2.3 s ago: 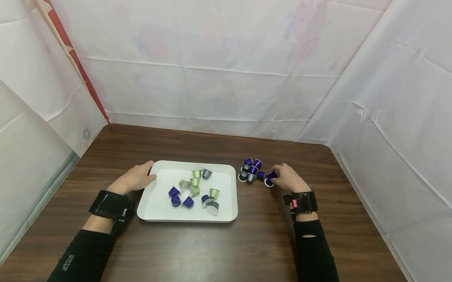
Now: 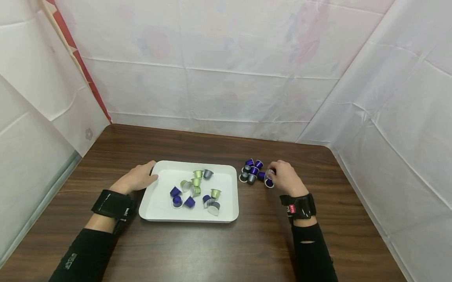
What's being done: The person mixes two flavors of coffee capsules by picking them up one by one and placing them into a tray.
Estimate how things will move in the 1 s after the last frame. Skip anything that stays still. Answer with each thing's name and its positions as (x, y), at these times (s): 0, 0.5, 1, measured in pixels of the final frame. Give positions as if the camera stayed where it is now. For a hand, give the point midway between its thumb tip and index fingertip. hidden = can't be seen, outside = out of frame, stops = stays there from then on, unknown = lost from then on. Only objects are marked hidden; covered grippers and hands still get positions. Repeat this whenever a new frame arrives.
purple coffee capsule: (270, 172) (251, 173) (222, 175)
right hand: (263, 172) (243, 172) (213, 176)

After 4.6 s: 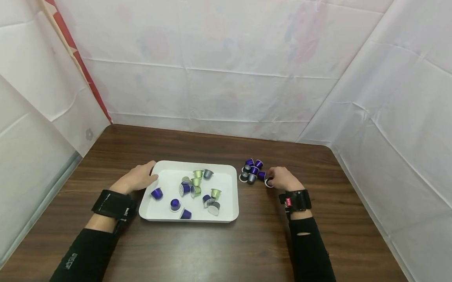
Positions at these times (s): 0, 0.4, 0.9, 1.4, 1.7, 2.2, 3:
purple coffee capsule: (270, 182) (269, 181) (273, 178) (265, 174) (256, 174) (238, 175) (205, 178)
right hand: (262, 179) (262, 182) (266, 178) (257, 175) (248, 174) (230, 177) (198, 182)

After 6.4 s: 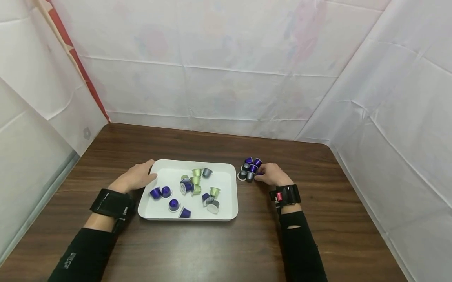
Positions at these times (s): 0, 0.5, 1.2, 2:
purple coffee capsule: (260, 174) (259, 175) (260, 173) (231, 174)
right hand: (251, 177) (250, 181) (252, 177) (221, 178)

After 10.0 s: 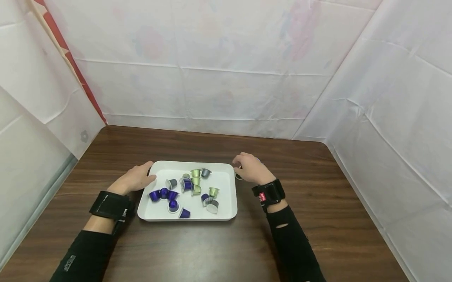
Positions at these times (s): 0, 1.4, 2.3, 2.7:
gray coffee capsule: hidden (244, 172) (240, 168) (224, 166)
right hand: (228, 166) (236, 174) (231, 170) (216, 169)

